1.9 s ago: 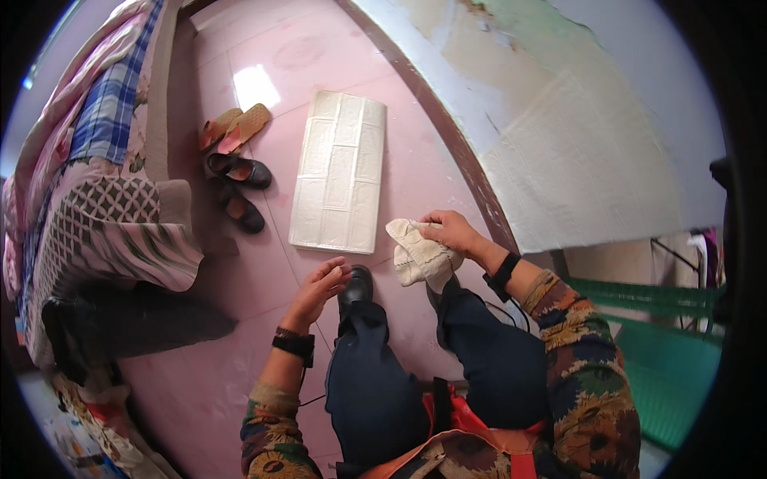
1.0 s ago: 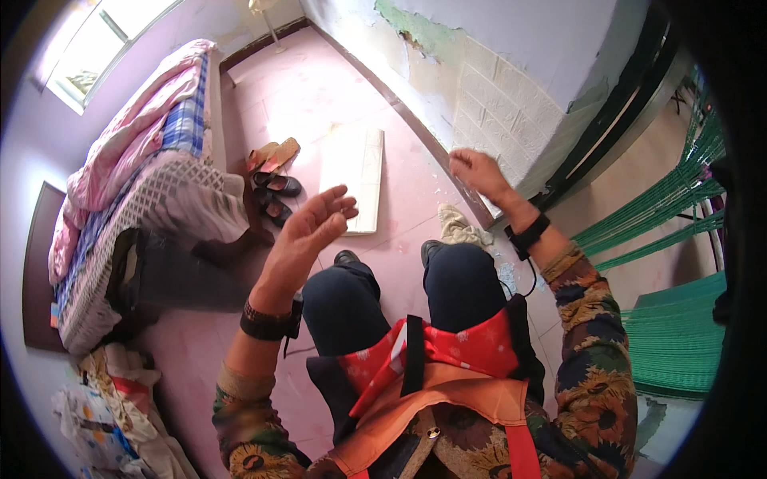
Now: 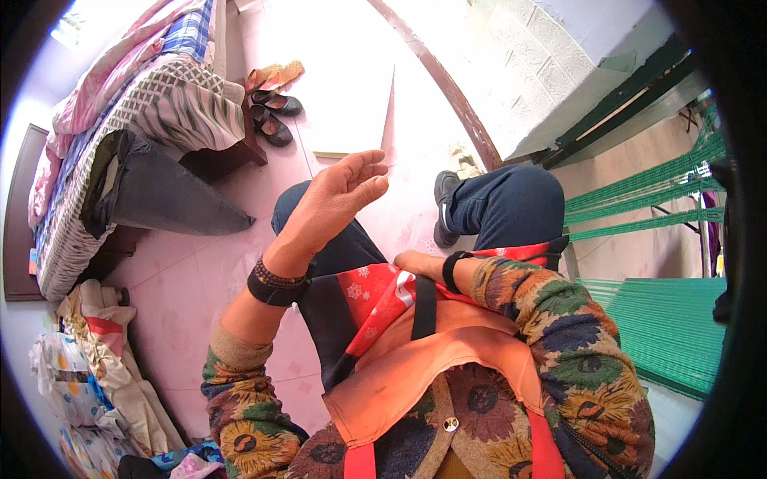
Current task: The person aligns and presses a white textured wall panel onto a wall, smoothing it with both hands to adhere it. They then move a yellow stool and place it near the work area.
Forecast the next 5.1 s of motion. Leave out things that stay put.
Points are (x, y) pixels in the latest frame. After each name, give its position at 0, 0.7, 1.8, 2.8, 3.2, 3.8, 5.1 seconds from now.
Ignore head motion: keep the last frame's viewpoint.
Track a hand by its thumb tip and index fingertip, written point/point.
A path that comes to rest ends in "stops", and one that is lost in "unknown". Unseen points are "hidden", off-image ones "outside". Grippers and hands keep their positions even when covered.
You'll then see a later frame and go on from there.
left hand: (387, 181)/(382, 158) (384, 71)/(385, 80) (392, 62)/(392, 70) (374, 83)/(379, 85) (359, 94)/(366, 93) (361, 103)/(365, 100) (327, 115)/(329, 105)
right hand: (398, 274)/(400, 272) (407, 301)/(404, 305) (374, 243)/(371, 240) (376, 235)/(374, 229) (371, 207)/(378, 206) (396, 129)/(397, 124) (522, 134)/(515, 130)

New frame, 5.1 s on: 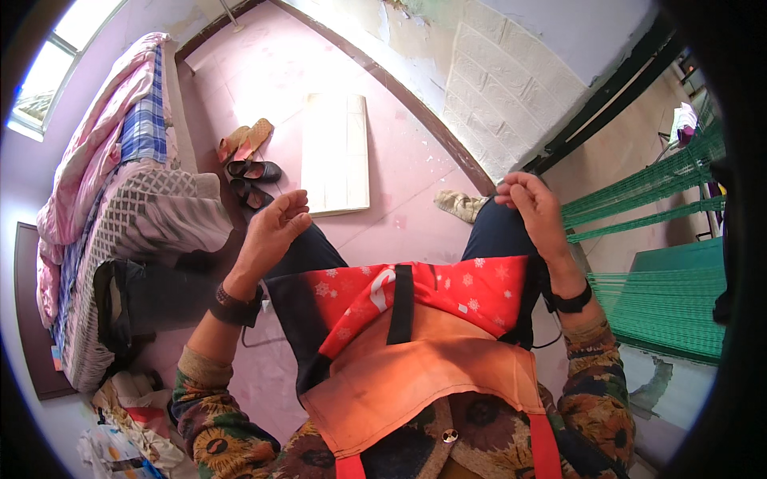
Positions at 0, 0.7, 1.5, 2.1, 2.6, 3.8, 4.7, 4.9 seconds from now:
wooden folding stool with magenta seat: hidden (365, 162) (365, 162) (407, 310) (395, 285) (410, 232) (404, 219) (404, 219)
left hand: (307, 214)/(307, 197) (311, 245)/(317, 216) (332, 245)/(339, 212) (272, 238)/(277, 239) (319, 327)/(328, 338) (324, 401)/(330, 396) (296, 446)/(303, 441) (262, 430)/(271, 427)
right hand: (513, 187)/(504, 180) (521, 253)/(511, 241) (540, 228)/(533, 213) (471, 373)/(477, 352) (457, 370)/(448, 361) (438, 353)/(435, 343) (529, 443)/(527, 432) (562, 464)/(560, 453)

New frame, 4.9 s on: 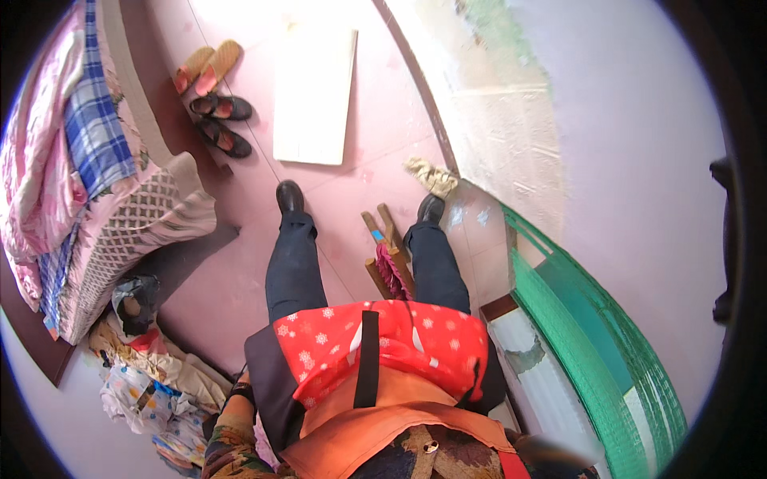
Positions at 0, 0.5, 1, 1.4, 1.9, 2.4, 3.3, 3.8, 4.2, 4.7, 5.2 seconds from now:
green beaded door curtain: (587, 329) (587, 329) (587, 329) (587, 329) (587, 329) (587, 329) (587, 329) (587, 329) (593, 308) (638, 360) hidden
left hand: (276, 361)/(276, 354) (228, 308)/(216, 265) (236, 348)/(248, 300) (289, 339)/(335, 296) (350, 336)/(394, 300) (364, 330)/(414, 305) (557, 407)/(577, 397) (645, 400)/(655, 380) (690, 369)/(704, 340) (719, 300)/(726, 280) unknown
right hand: (450, 392)/(451, 383) (415, 365)/(417, 355) (313, 337)/(316, 328) (276, 330)/(276, 323) (242, 325)/(239, 317) (259, 329)/(252, 321) (440, 387)/(442, 383) (623, 382)/(631, 381) (635, 379)/(638, 380) (644, 357)/(650, 356) (675, 300)/(676, 299)

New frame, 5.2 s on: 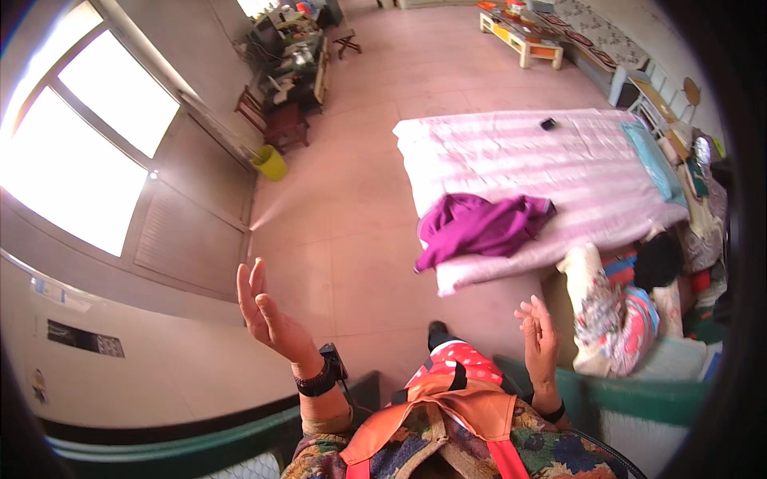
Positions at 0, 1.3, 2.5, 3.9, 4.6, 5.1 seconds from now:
left hand: (257, 301)/(243, 272) (289, 58)/(287, 57) (352, 6)/(354, 5) outside outside outside
right hand: (529, 321)/(534, 300) (365, 84)/(370, 78) (385, 14)/(389, 13) outside outside outside

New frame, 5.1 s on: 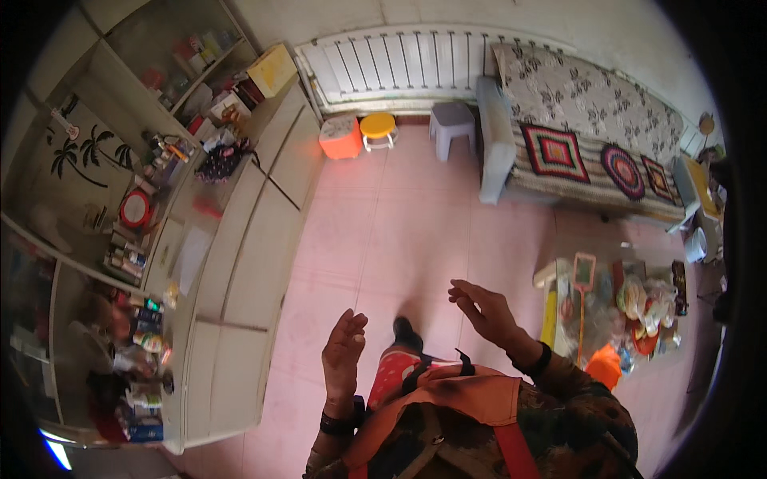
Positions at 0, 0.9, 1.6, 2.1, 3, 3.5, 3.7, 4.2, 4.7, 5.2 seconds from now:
round yellow stool: (378, 128) (378, 128) (378, 128) (378, 128) (382, 129) (344, 116) (335, 121) (330, 172) (295, 257) (340, 427)
left hand: (361, 337)/(351, 314) (338, 120)/(332, 116) (354, 94)/(348, 94) (366, 115)/(360, 121) (370, 112)/(365, 122) (352, 112)/(339, 123) (352, 121)/(341, 136) (371, 175)/(373, 202) (356, 270)/(352, 289) (404, 402)/(411, 416)
right hand: (459, 304)/(456, 285) (394, 115)/(393, 115) (390, 113)/(390, 117) (396, 132)/(405, 138) (396, 136)/(400, 136) (362, 111)/(362, 117) (344, 113)/(340, 119) (321, 157)/(313, 161) (262, 230)/(268, 252) (290, 416)/(309, 426)

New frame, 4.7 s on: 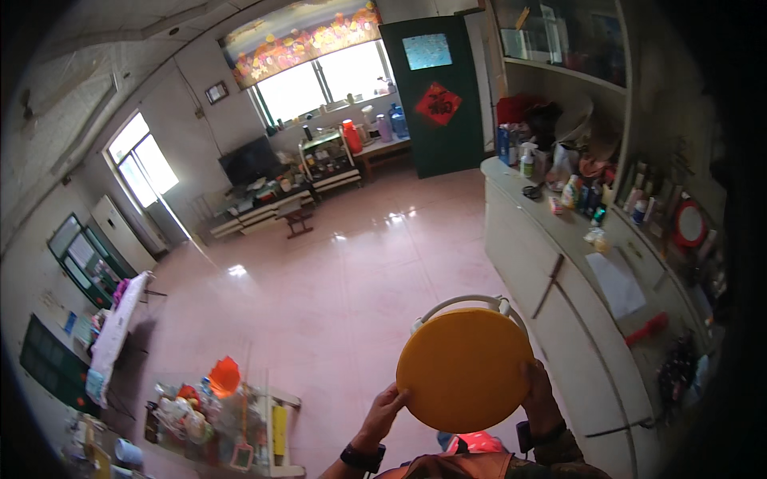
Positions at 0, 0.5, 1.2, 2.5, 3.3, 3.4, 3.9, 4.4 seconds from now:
round yellow stool: (465, 368) (350, 275) (282, 213) (198, 202) (166, 211) (164, 210) (151, 217) (136, 230)
left hand: (408, 393)/(412, 380) (330, 316)/(327, 312) (270, 236)/(270, 241) (192, 215)/(193, 222) (163, 222)/(164, 227) (162, 220)/(163, 225) (149, 224)/(150, 230) (134, 235)/(135, 241)
right hand: (521, 366)/(508, 356) (391, 262)/(383, 267) (309, 204)/(308, 212) (211, 198)/(213, 205) (175, 206)/(176, 211) (174, 206)/(175, 210) (160, 213)/(161, 218) (144, 227)/(146, 231)

